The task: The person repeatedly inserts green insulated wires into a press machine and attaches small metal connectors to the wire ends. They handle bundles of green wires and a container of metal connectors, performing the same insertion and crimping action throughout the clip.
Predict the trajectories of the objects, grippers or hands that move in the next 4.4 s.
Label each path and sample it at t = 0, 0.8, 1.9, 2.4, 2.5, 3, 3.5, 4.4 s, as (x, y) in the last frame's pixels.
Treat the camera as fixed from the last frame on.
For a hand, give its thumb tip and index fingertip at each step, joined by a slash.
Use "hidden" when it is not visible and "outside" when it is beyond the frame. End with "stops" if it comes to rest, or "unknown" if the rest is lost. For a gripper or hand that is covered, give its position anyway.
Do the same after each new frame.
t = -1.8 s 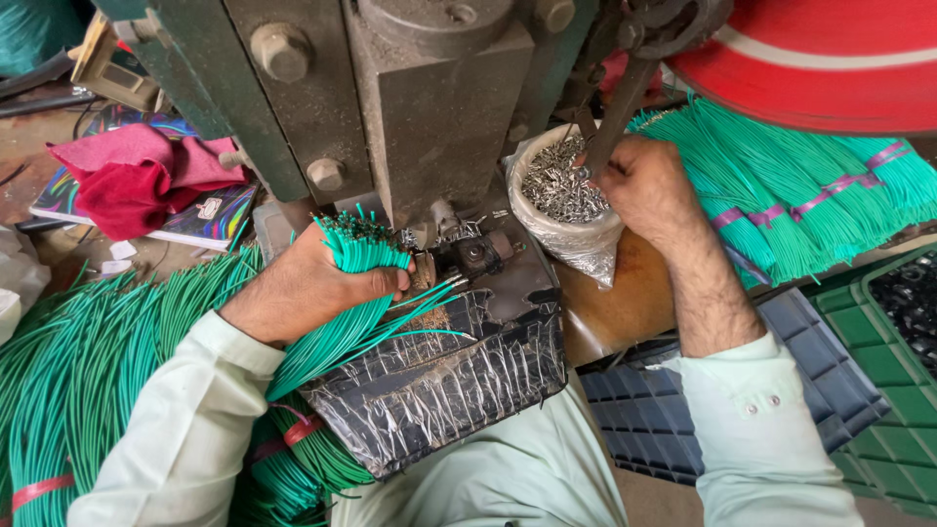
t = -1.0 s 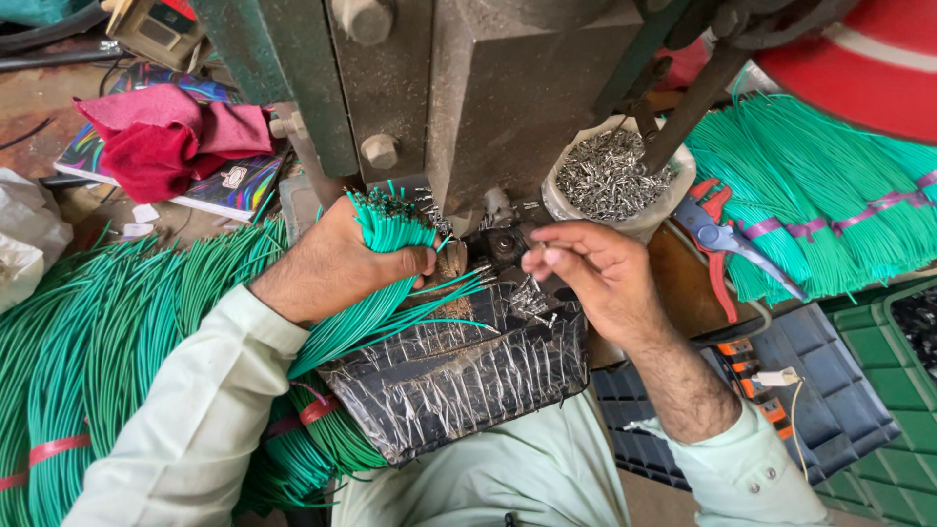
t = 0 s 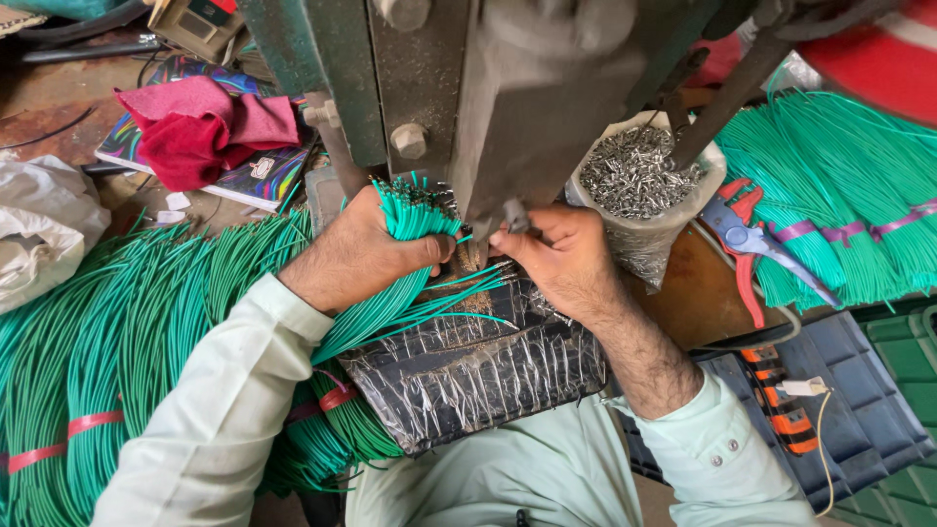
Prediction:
left hand: (445, 253)/(448, 238) (448, 256)/(453, 240) (446, 247)/(455, 231) (445, 254)/(455, 235) (444, 252)/(454, 235) (449, 254)/(464, 229) stops
right hand: (498, 237)/(492, 229) (520, 242)/(511, 229) (546, 277)/(550, 271) (505, 234)/(498, 229) (497, 234)/(493, 230) (494, 236)/(493, 230) (496, 236)/(493, 230) (557, 291)/(559, 275)

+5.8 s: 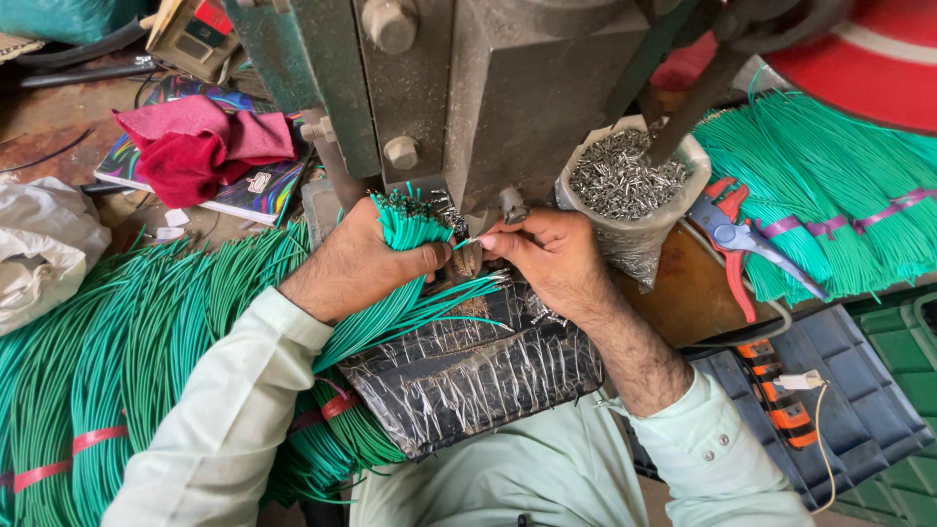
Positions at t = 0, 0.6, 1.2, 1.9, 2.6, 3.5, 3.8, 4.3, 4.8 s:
bundle of green wires: (408, 233) (409, 235) (423, 242) (424, 241) (412, 235) (406, 234) (406, 247) (393, 245) (418, 238)
left hand: (443, 256)/(445, 241) (443, 264)/(446, 253) (455, 271)/(454, 262) (443, 272)/(449, 264) (443, 263)/(449, 252) (444, 257)/(443, 256) (443, 276)/(444, 266) (438, 267)/(443, 245) (449, 265)/(452, 250)
right hand: (490, 242)/(490, 240) (533, 286)/(531, 278) (469, 281)/(485, 277) (465, 305)/(464, 290) (502, 243)/(496, 236) (523, 276)/(516, 266) (532, 284)/(530, 275) (482, 244)/(477, 227) (496, 249)/(492, 243)

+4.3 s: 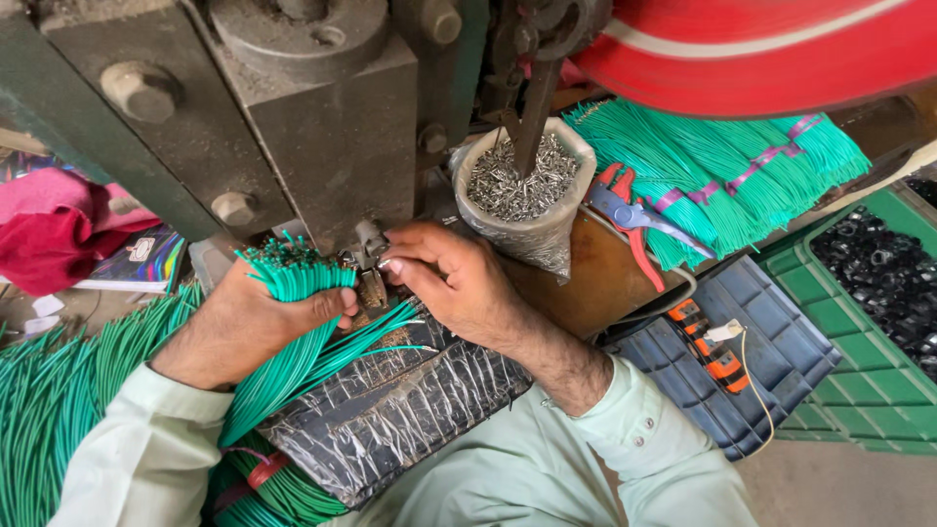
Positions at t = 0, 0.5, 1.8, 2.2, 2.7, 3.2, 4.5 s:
bundle of green wires: (302, 283) (330, 270) stops
right hand: (400, 266)/(393, 249) (417, 268)/(413, 262) (439, 262)/(428, 255) (414, 264)/(413, 261) (461, 321)/(451, 309) (431, 262)/(422, 252) (460, 263)/(451, 254)

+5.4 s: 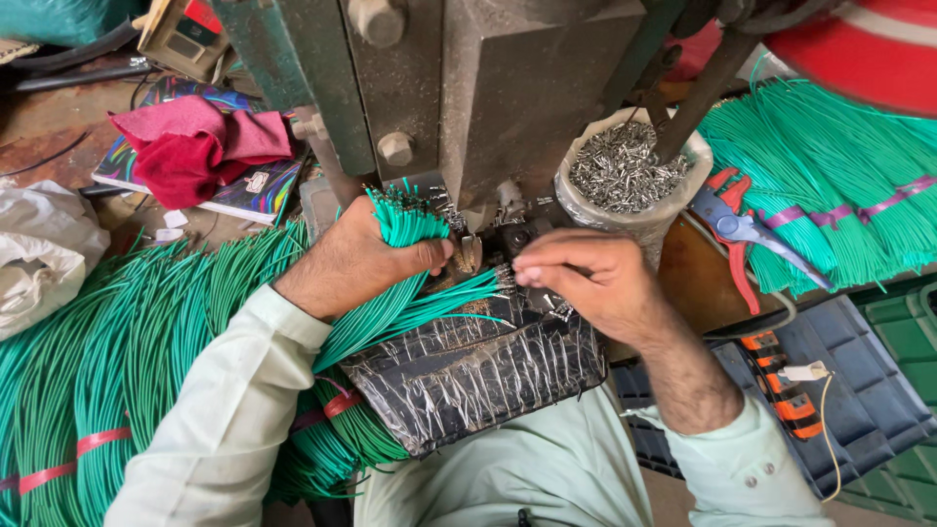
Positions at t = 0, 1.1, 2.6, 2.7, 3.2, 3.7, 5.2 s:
right hand: (530, 277)/(521, 266) (492, 238)/(490, 233) (524, 237)/(522, 217) (512, 236)/(507, 222) (496, 239)/(492, 233) (551, 285)/(538, 275) (552, 312)/(543, 295)

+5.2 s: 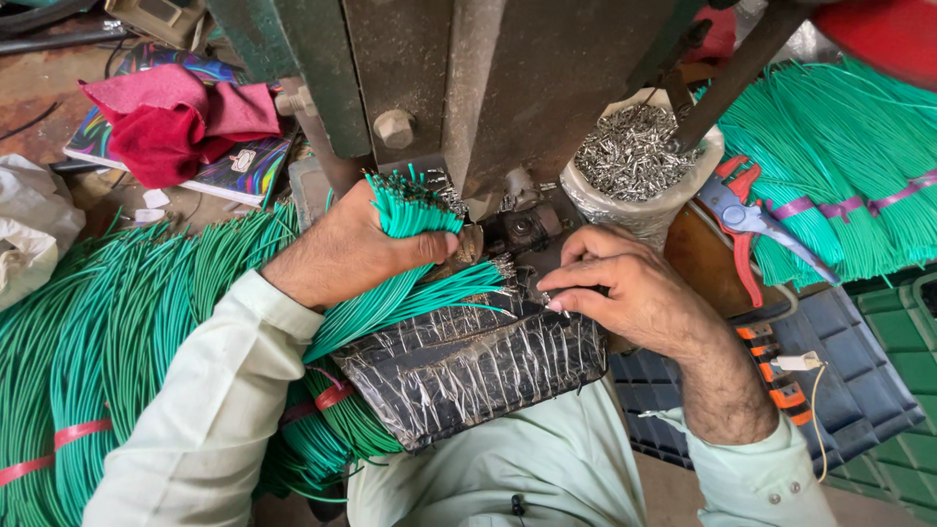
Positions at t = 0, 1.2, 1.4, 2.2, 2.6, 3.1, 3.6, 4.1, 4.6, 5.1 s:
left hand: (457, 246)/(457, 234) (444, 238)/(449, 212) (448, 238)/(450, 214) (442, 238)/(449, 210) (441, 237)/(451, 201) (448, 249)/(450, 225) (445, 240)/(447, 220) (446, 239)/(448, 215) (453, 241)/(453, 222) (446, 245)/(452, 234)
right hand: (553, 302)/(544, 284) (505, 243)/(498, 229) (551, 281)/(547, 266) (493, 226)/(488, 218) (496, 237)/(489, 225) (545, 296)/(551, 287) (496, 221)/(491, 213) (491, 226)/(490, 222) (508, 236)/(500, 226) (630, 166)/(625, 157)

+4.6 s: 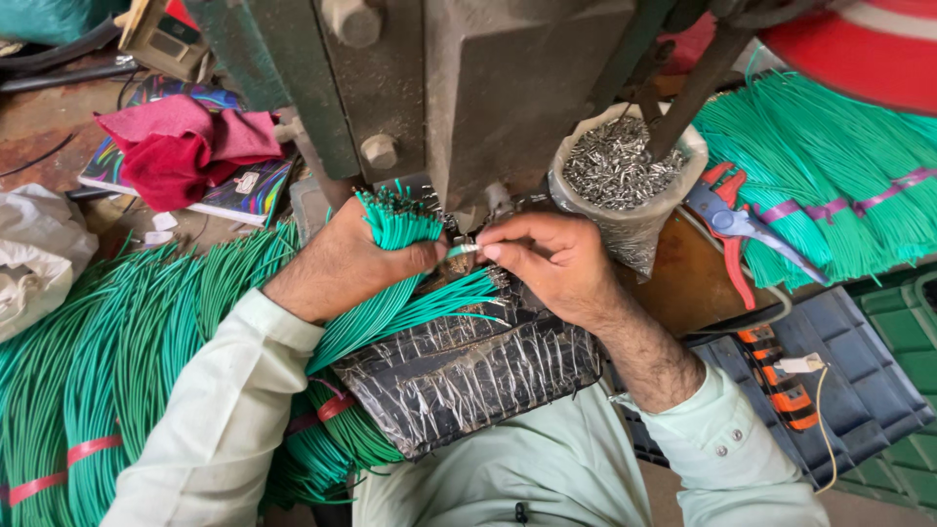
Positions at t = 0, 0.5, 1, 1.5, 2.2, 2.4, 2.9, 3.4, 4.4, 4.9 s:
handful of small metal connectors: hidden (606, 178) (533, 305) stops
left hand: (442, 254)/(441, 236) (435, 257)/(441, 247) (441, 257)/(438, 244) (443, 261)/(438, 247) (440, 260)/(435, 247) (435, 260)/(435, 245) (437, 262)/(439, 246) (432, 255)/(435, 241) (441, 252)/(440, 229) (450, 279)/(442, 260)
right hand: (495, 249)/(487, 239) (612, 179)/(607, 171) (552, 307)/(544, 297) (568, 288)/(558, 275) (548, 230)/(541, 221) (516, 225)/(512, 221) (556, 295)/(540, 272) (495, 234)/(482, 232) (532, 266)/(523, 255) (518, 236)/(509, 233)

